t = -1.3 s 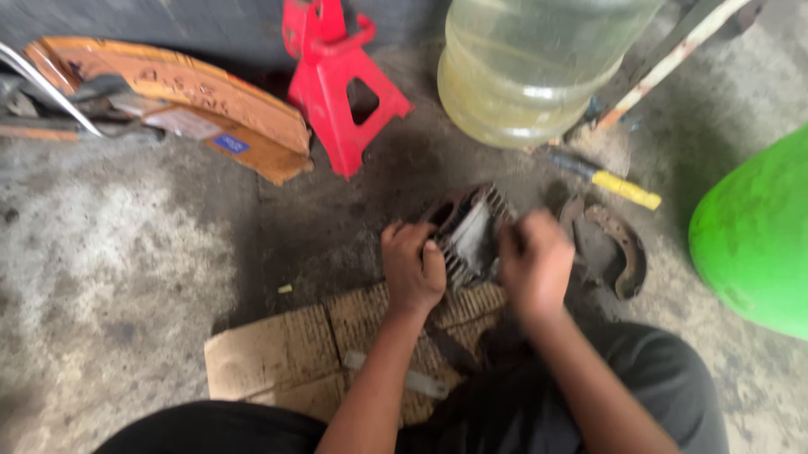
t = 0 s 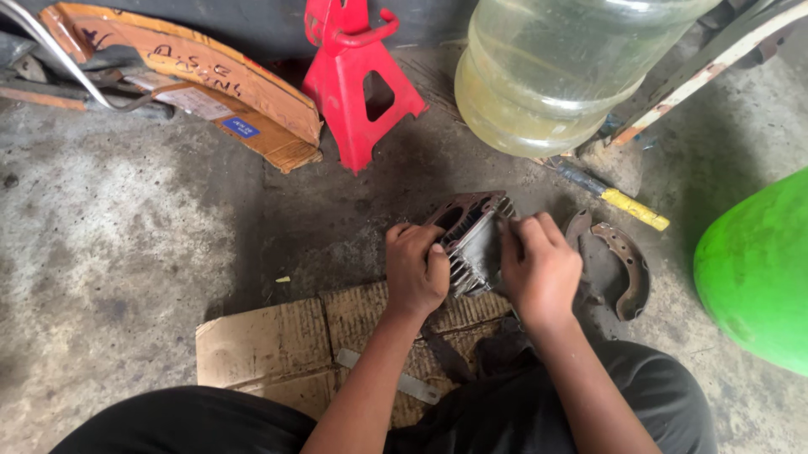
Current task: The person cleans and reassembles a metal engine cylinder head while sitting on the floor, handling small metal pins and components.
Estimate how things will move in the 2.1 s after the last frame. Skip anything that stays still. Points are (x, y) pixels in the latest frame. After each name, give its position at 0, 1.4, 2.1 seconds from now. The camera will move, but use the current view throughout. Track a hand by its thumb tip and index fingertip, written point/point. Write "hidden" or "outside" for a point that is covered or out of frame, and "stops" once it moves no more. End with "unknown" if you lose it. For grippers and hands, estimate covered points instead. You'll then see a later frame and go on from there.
small dark piece of sandpaper: (508, 226) (494, 264) (507, 248)
right hand: (504, 222)/(516, 233) (481, 279)/(487, 274) (507, 251)/(513, 256)

